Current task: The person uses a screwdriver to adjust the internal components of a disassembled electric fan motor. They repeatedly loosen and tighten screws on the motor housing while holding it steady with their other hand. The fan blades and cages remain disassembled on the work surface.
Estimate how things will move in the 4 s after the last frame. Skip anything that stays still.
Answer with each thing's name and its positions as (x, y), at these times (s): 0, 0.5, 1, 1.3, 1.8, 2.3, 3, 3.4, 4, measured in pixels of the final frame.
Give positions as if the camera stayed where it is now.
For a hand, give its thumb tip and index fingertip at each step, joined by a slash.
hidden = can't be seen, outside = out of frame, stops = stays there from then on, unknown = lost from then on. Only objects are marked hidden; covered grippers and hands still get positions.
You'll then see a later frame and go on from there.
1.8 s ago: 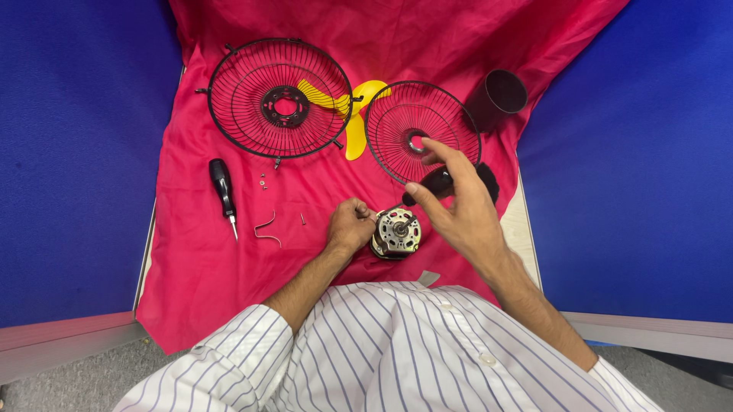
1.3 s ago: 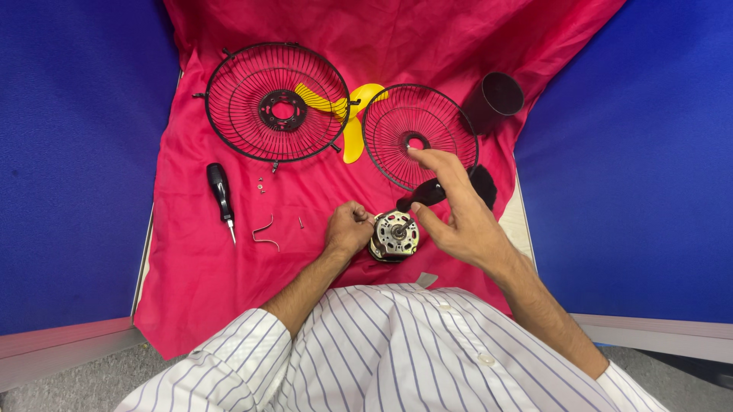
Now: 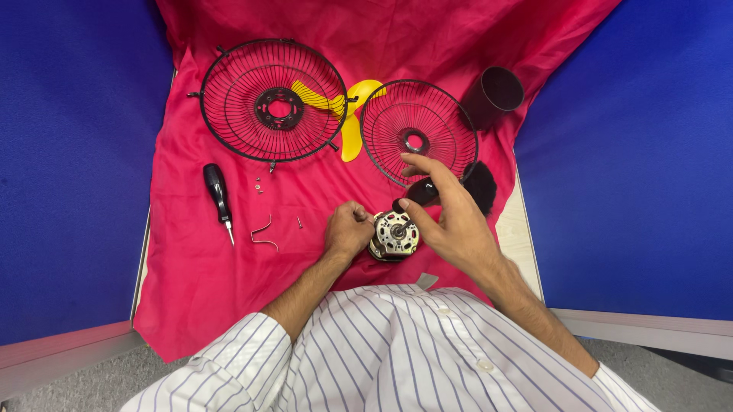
black-handled screwdriver: (415, 196) (418, 192) (415, 183) (412, 186) (405, 183) (413, 185) (422, 190) (417, 186) (421, 182)
right hand: (402, 208)/(406, 157) (404, 202)/(411, 151) (403, 192)/(409, 145) (401, 197)/(403, 153) (397, 202)/(388, 149) (403, 198)/(399, 153) (404, 198)/(416, 147) (405, 193)/(409, 148) (405, 185)/(414, 143)

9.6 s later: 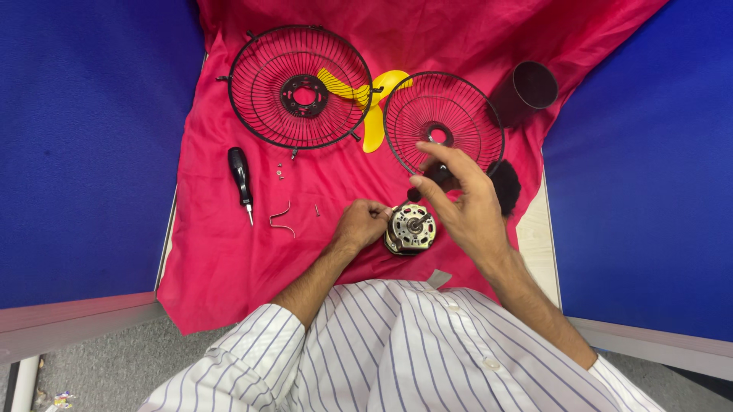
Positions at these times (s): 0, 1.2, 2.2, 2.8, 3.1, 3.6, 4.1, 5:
right hand: (414, 184)/(420, 143) (417, 188)/(422, 144) (414, 190)/(421, 136) (418, 188)/(423, 139) (427, 182)/(433, 132) (427, 188)/(423, 143) (430, 185)/(429, 142) (412, 195)/(411, 150)

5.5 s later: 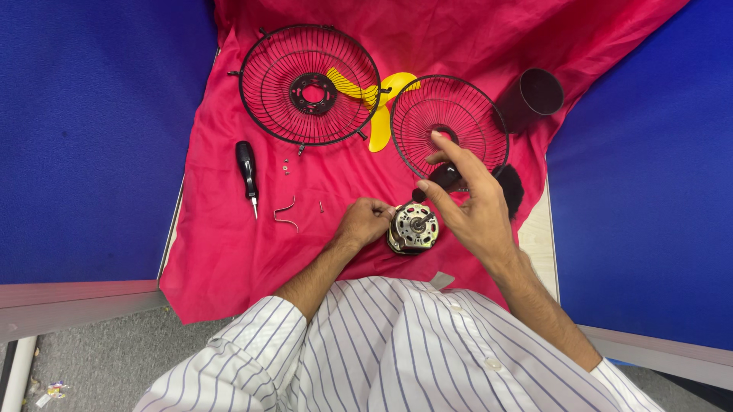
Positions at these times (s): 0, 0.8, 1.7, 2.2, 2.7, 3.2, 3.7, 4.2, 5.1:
left hand: (392, 211)/(389, 212) (392, 211)/(389, 213) (392, 212)/(389, 212) (391, 212)/(388, 212) (391, 212)/(388, 213) (392, 211)/(389, 211) (391, 210)/(389, 209) (390, 209)/(389, 209) (409, 222)/(401, 213)
right hand: (422, 187)/(436, 135) (425, 188)/(431, 142) (419, 184)/(427, 143) (420, 191)/(423, 143) (422, 186)/(422, 154) (426, 181)/(427, 145) (436, 188)/(436, 155) (423, 177)/(447, 164) (441, 189)/(432, 167)

